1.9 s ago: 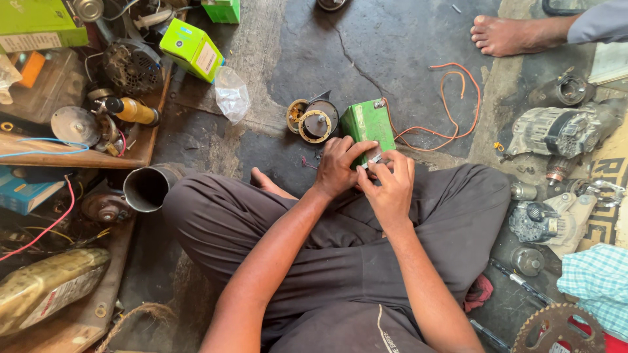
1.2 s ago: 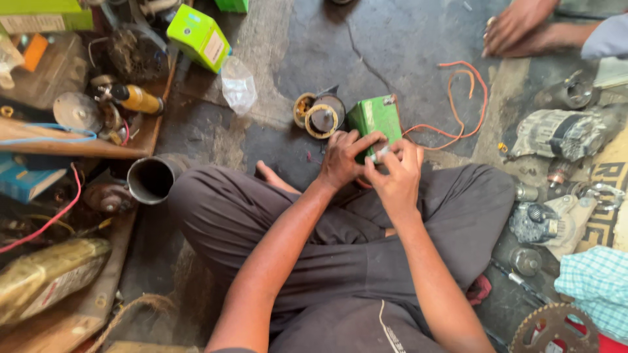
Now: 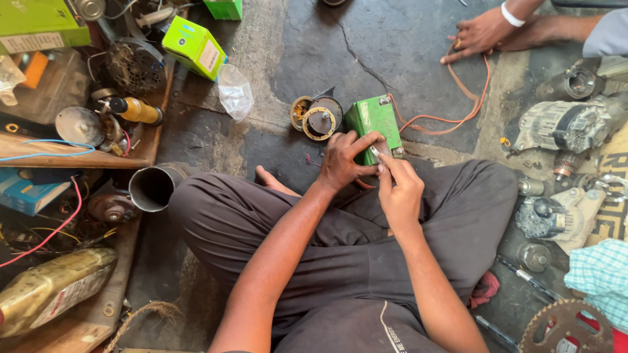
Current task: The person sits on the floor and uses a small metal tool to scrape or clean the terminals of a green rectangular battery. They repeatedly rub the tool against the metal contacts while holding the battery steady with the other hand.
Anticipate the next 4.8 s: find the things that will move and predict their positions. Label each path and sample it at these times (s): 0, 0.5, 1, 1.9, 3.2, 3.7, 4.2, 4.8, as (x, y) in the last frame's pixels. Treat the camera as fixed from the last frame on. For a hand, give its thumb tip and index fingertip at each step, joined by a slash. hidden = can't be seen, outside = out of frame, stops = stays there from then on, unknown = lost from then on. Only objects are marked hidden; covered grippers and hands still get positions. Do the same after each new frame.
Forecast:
small flat silver metal tool: (377, 155) (380, 156) (386, 164) (373, 159) (389, 162) (381, 161) (382, 156) (384, 155)

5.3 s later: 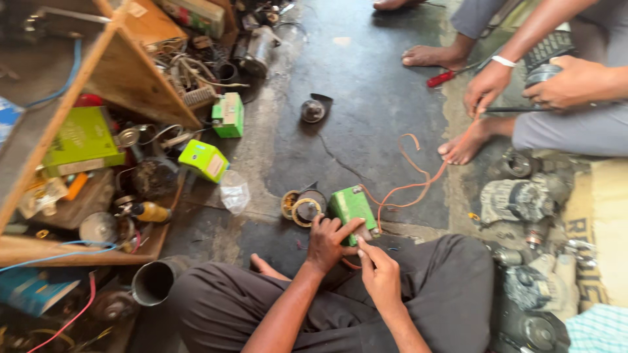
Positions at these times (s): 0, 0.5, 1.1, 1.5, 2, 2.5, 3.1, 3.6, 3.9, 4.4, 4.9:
right hand: (362, 252)/(361, 238) (364, 250)/(363, 241) (363, 245)/(365, 232) (363, 245)/(363, 232) (371, 244)/(372, 239) (368, 242)/(364, 248) (367, 241)/(362, 248) (363, 241)/(360, 251) (362, 241)/(361, 252) (361, 240)/(360, 251) (362, 242)/(363, 257)

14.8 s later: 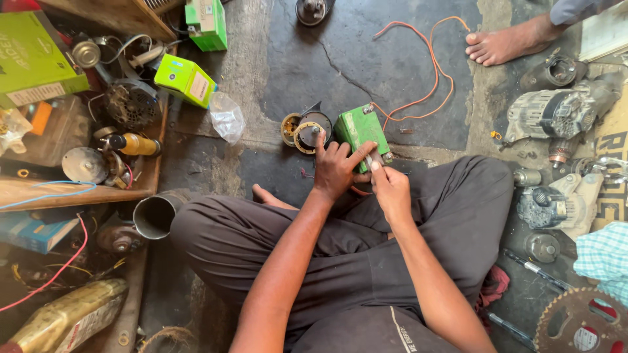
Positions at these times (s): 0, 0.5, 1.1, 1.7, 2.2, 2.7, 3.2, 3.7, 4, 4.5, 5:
small flat silver metal tool: (371, 163) (371, 167) (371, 167) (370, 164) (372, 166) (372, 165) (435, 192) (437, 206) (415, 179) (370, 168) (369, 168)
right hand: (376, 165)/(373, 184) (375, 165)/(375, 185) (376, 166)/(374, 185) (376, 168)/(375, 187) (376, 166)/(375, 184) (379, 170)/(375, 180) (447, 204)/(453, 193) (446, 211)/(456, 198) (426, 192)/(430, 177) (371, 178)/(374, 171) (373, 179)/(371, 167)

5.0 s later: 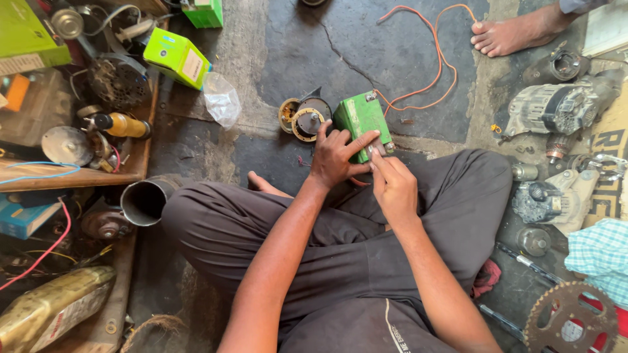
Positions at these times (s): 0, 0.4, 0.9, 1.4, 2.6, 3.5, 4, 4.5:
small flat silver metal tool: (372, 152) (370, 151) (369, 153) (370, 148) (370, 153) (371, 154) (370, 152) (408, 168)
right hand: (376, 164)/(374, 152) (374, 162)/(373, 152) (371, 162)/(371, 152) (373, 164)/(372, 153) (372, 161)/(372, 149) (373, 161)/(371, 150) (373, 160)/(371, 149) (412, 173)/(406, 163)

